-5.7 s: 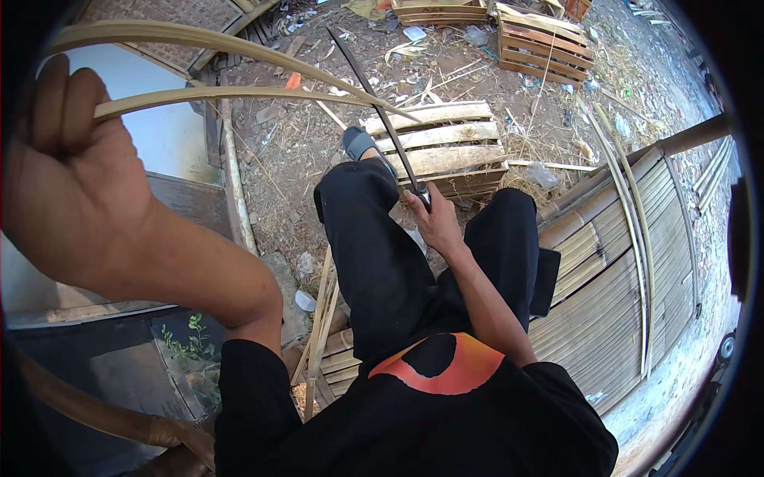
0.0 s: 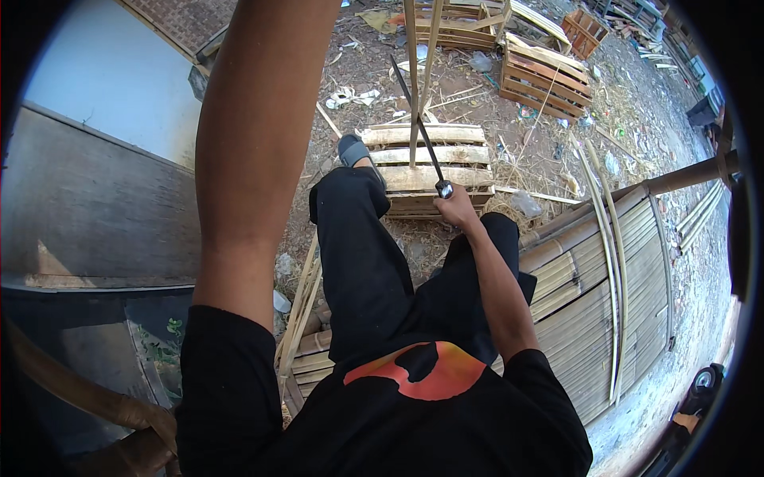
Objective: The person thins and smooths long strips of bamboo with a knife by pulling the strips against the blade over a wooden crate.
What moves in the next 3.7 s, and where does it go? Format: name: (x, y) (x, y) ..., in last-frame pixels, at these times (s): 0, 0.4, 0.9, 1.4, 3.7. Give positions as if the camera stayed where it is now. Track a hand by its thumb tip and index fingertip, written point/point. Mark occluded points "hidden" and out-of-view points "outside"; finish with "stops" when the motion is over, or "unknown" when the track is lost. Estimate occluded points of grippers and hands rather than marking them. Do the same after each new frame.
long machete knife: (420, 126) (420, 135) (428, 132) (422, 138) (449, 134)
long split bamboo strip: (414, 42) (414, 34) (427, 39) (426, 48) (398, 19)
right hand: (436, 202)/(439, 200) (422, 204)/(428, 197) (425, 205)/(432, 196) (429, 198)/(437, 196) (434, 223)/(443, 229)

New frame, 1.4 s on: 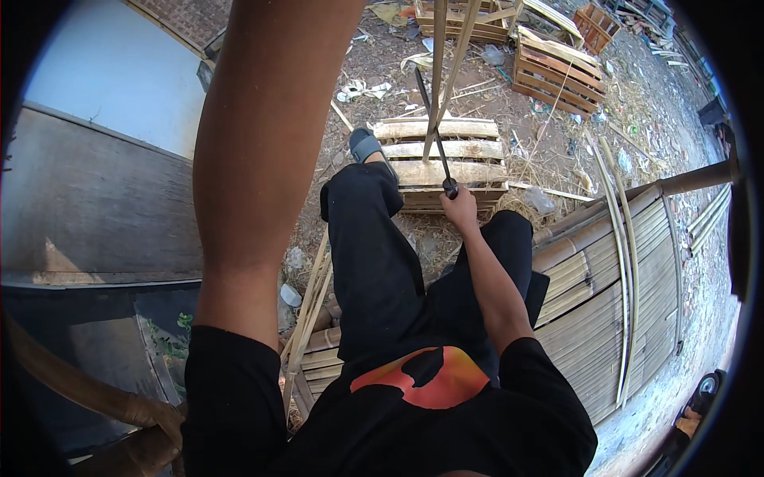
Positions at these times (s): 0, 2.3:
long machete knife: (436, 134) (464, 130)
long split bamboo strip: (442, 42) (411, 10)
right hand: (443, 195)/(450, 193) (448, 222)/(456, 228)

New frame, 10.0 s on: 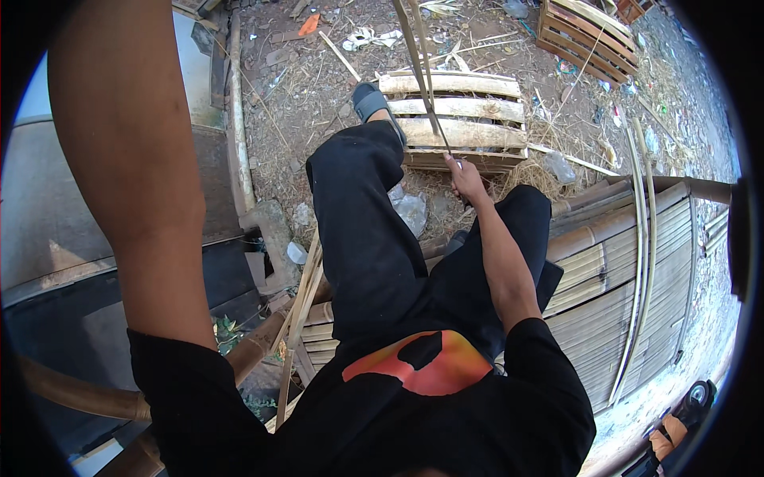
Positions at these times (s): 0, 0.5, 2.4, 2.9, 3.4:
right hand: (446, 155)/(454, 176) (440, 153)/(449, 175) (442, 182)/(451, 177) (456, 181)/(459, 174) (462, 174)/(463, 172)

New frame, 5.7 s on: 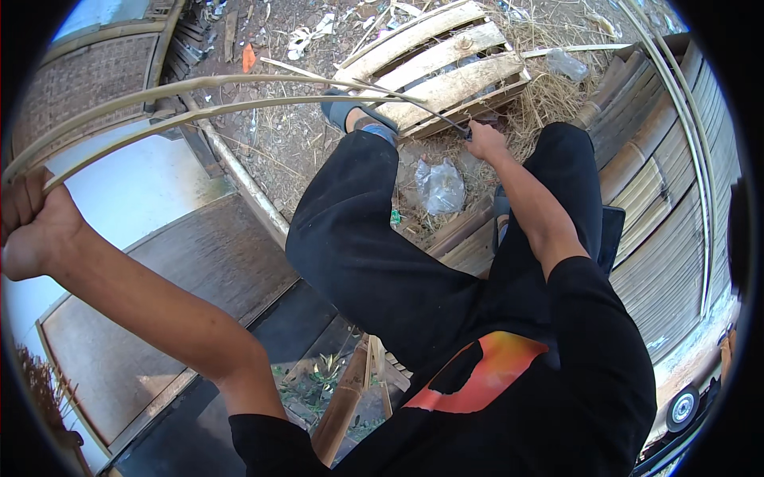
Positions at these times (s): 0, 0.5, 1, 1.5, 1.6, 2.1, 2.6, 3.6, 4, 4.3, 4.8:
long machete knife: (430, 111) (416, 118) (407, 126) (411, 116) (414, 116) (420, 120) (440, 120) (489, 212) (464, 255) (471, 216) (440, 123)
long split bamboo strip: (197, 114) (221, 141) (222, 169) (212, 144) (208, 140) (83, 186) (104, 350) (251, 159) (273, 201) (281, 210) (162, 192)
right hand: (466, 143)/(472, 131) (459, 133)/(459, 134) (444, 140)/(451, 133) (452, 139)/(455, 132) (457, 143)/(458, 137) (431, 159)/(435, 146) (447, 162)/(458, 140) (590, 269)/(584, 237) (600, 266)/(587, 245) (587, 268)/(581, 241) (522, 236)/(525, 212)

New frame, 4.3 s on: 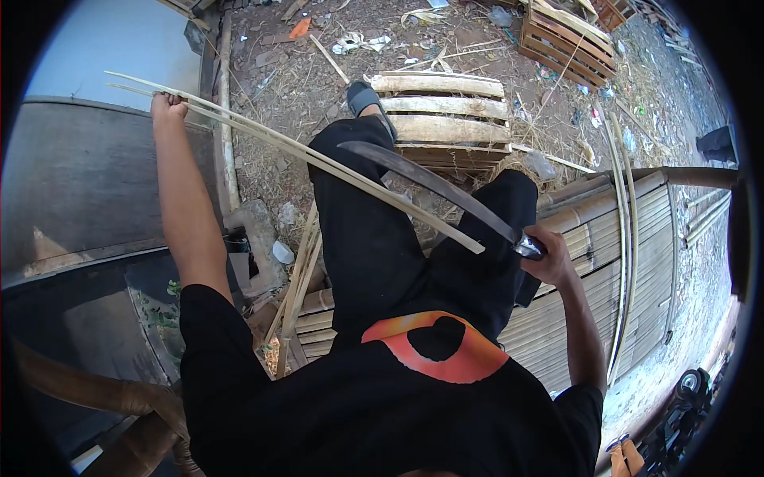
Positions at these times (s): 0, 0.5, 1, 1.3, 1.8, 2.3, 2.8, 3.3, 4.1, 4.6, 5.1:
long machete knife: (448, 191) (458, 120) (426, 132) (426, 134) (421, 129) (381, 89) (405, 142) (412, 143) (491, 126) (516, 157) (529, 164)
long split bamboo strip: (275, 138) (269, 24) (350, 16) (360, 17) (376, 12) (362, 15) (367, 28) (367, 17) (301, 8) outside (434, 81)
left hand: (153, 90)/(161, 90) outside outside outside outside outside outside outside outside unknown
right hand: (525, 259)/(525, 234) (481, 219)/(487, 204) (457, 210)/(461, 196) (466, 218)/(466, 206) (439, 170)/(444, 160) (404, 129)/(414, 123) (426, 183)/(429, 183) (420, 187)/(422, 190) (472, 175)/(476, 181) (481, 199)/(483, 203) (487, 207)/(489, 215)

